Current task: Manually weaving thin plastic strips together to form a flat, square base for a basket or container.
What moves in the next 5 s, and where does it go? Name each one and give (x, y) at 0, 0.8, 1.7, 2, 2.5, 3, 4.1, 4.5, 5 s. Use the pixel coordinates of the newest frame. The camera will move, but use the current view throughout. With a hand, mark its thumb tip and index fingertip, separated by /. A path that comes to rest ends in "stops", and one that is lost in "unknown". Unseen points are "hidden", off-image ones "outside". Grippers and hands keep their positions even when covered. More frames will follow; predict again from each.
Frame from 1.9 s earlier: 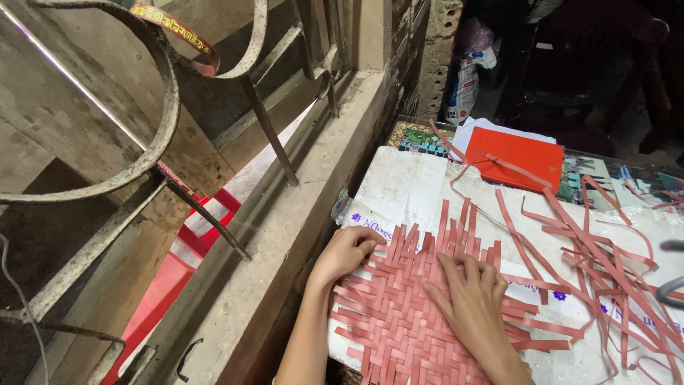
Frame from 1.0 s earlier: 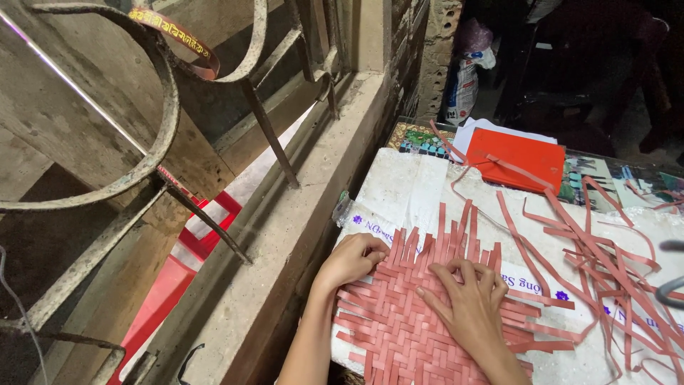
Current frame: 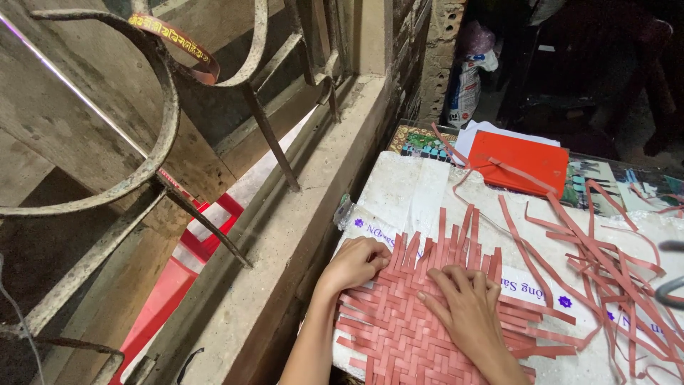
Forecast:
pink woven mat: (419, 322) (429, 334) (430, 325) (437, 327) (435, 327) (434, 327) (432, 328) (431, 328) (425, 329)
left hand: (384, 259)/(377, 269) (438, 285)/(460, 278) (429, 268)/(436, 281) (432, 271)/(442, 282) (433, 271)/(444, 275) (434, 269)/(441, 274) (434, 270)/(442, 277) (432, 270)/(438, 278) (439, 268)/(444, 279)
right hand: (422, 299)/(429, 275) (459, 312)/(476, 288) (492, 262)/(482, 250) (481, 241)/(478, 220) (451, 217)/(463, 226) (453, 209)/(466, 219) (450, 236)/(461, 241) (455, 246)/(458, 242) (464, 307)/(445, 291)

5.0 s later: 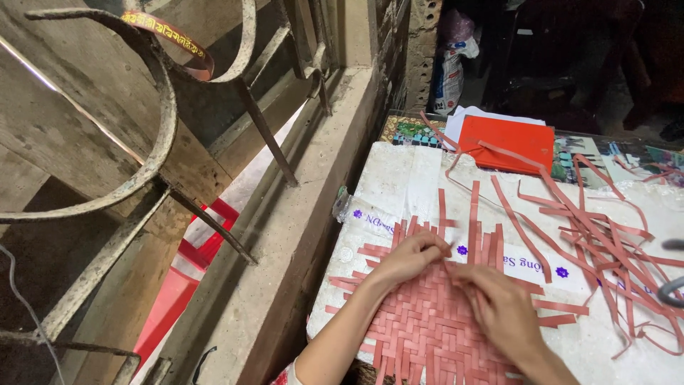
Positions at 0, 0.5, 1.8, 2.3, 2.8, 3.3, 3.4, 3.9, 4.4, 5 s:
left hand: (441, 250)/(446, 260) (437, 255)/(453, 257) (450, 303)/(429, 249) (449, 302)/(430, 250) (449, 301)/(432, 250) (450, 300)/(461, 253) (469, 312)/(487, 272) (470, 280)/(484, 278) (481, 264)/(479, 273) (474, 268)/(480, 275)
right hand: (468, 285)/(449, 271) (461, 272)/(464, 248) (470, 278)/(476, 264) (469, 279)/(474, 270) (470, 280)/(475, 273) (515, 271)/(525, 245) (534, 274)/(551, 253) (532, 310)/(551, 308) (502, 264)/(512, 247) (485, 268)/(498, 240)

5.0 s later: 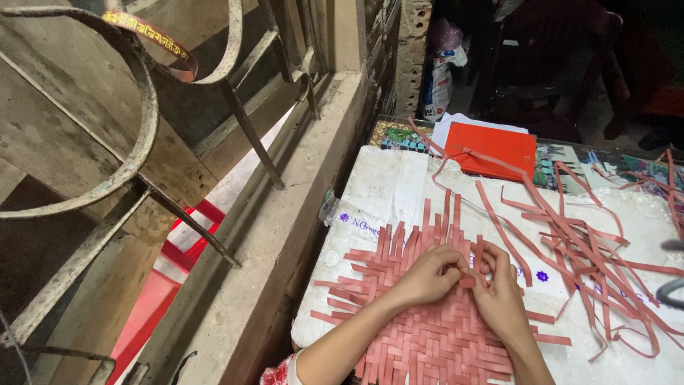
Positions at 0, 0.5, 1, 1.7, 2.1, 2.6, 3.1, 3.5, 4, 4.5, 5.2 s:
left hand: (457, 270)/(463, 277) (457, 269)/(464, 274) (458, 266)/(465, 265) (461, 277)/(457, 270) (470, 316)/(458, 266) (470, 313)/(458, 267) (471, 314)/(458, 271) (465, 282)/(494, 266) (469, 285)/(503, 273) (473, 285)/(499, 275) (435, 253)/(468, 243)
right hand: (468, 270)/(481, 243) (473, 272)/(475, 243) (474, 286)/(468, 278) (495, 280)/(499, 254) (483, 284)/(486, 277) (486, 283)/(486, 285) (502, 282)/(502, 263) (489, 334)/(497, 314) (473, 340)/(490, 321) (475, 339)/(489, 319) (471, 344)/(491, 311)

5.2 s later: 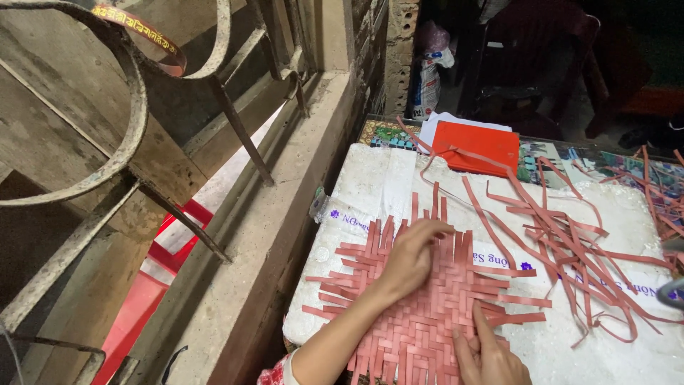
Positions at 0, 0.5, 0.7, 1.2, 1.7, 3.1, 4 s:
long pink plastic strip: (575, 246) (575, 246) (575, 246) (575, 246) (575, 246) (575, 246) (604, 237)
left hand: (421, 245)/(453, 235) (441, 279)/(443, 258) (444, 303)/(441, 260) (393, 273)/(395, 247) (407, 303)/(407, 243) (462, 310)/(461, 254) (461, 309)/(460, 253)
right hand: (457, 333)/(477, 301) (453, 290)/(471, 261) (451, 292)/(457, 266) (450, 297)/(451, 263) (449, 297)/(450, 265) (599, 232)/(612, 215) (598, 253)/(612, 250)

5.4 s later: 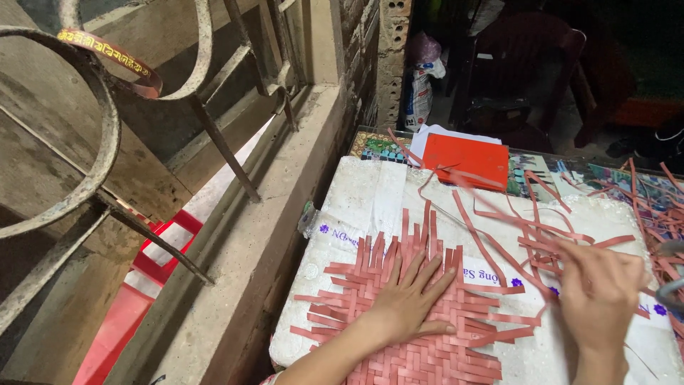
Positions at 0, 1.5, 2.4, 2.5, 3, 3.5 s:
pink plastic strip: (477, 241) (477, 241) (477, 241) (477, 241) (485, 244) (454, 270)
long pink plastic strip: (582, 257) (607, 270) (598, 264) stops
left hand: (456, 329)/(454, 269) (455, 327)/(454, 267) (457, 327)/(454, 267) (457, 328)/(454, 268) (457, 328)/(454, 269) (460, 339)/(453, 301)
right hand: (570, 253)/(563, 241) (561, 281)/(569, 292) (523, 281)/(531, 276) (512, 284)/(517, 283) (527, 281)/(522, 283) (505, 286)/(494, 285)

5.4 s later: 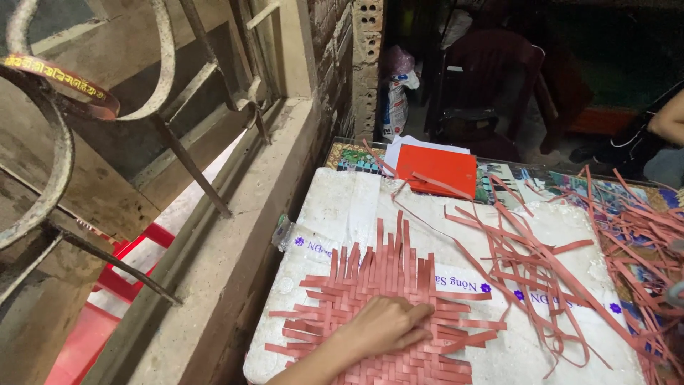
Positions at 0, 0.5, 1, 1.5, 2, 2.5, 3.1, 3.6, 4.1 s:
pink plastic strip: hidden (383, 279) (380, 284) (382, 281) (346, 257) (321, 251) (346, 288) (337, 242) (354, 223)
left hand: (430, 332)/(425, 319) (346, 271)/(378, 244) (329, 244)/(339, 215) (337, 253)/(328, 218) (350, 264)/(360, 226) (327, 248)/(342, 220) (361, 285)/(380, 255) (345, 246)/(355, 217) (384, 267)/(398, 240)

